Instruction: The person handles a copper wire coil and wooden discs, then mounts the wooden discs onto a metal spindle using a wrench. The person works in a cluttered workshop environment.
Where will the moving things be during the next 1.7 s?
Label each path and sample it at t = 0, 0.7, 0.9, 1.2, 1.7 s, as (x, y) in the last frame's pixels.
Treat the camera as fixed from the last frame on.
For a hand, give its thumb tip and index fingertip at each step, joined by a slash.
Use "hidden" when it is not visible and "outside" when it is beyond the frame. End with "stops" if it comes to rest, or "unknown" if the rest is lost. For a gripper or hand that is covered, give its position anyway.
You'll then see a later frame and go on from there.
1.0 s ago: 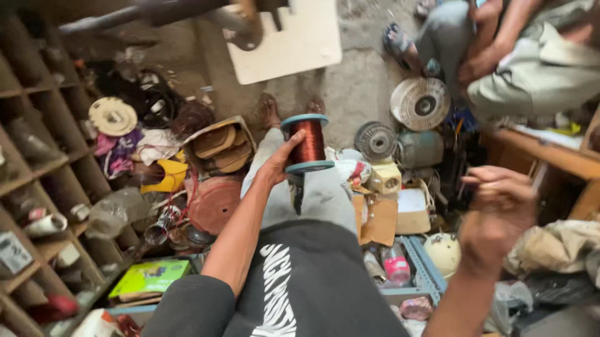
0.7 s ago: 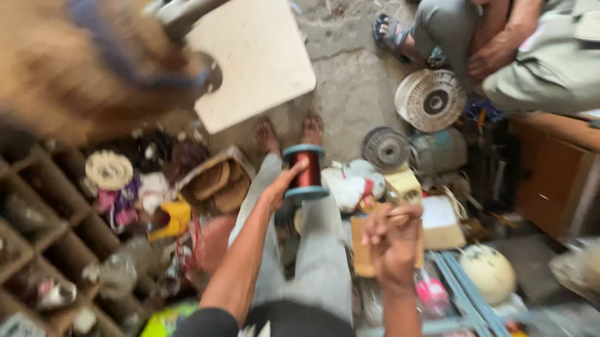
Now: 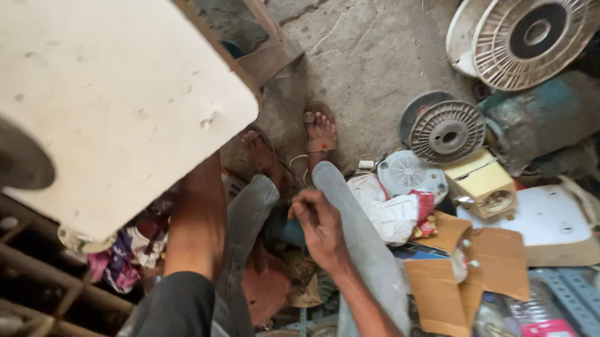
blue spool of copper wire: (230, 163) (223, 38) (223, 38) hidden hidden
left hand: (246, 87)/(235, 79) (248, 102)/(243, 85) (242, 118)/(240, 97) (229, 210)/(232, 182) outside
right hand: (299, 206)/(299, 201) (270, 211)/(258, 202) (269, 204)/(261, 200) (244, 248)/(245, 241) outside

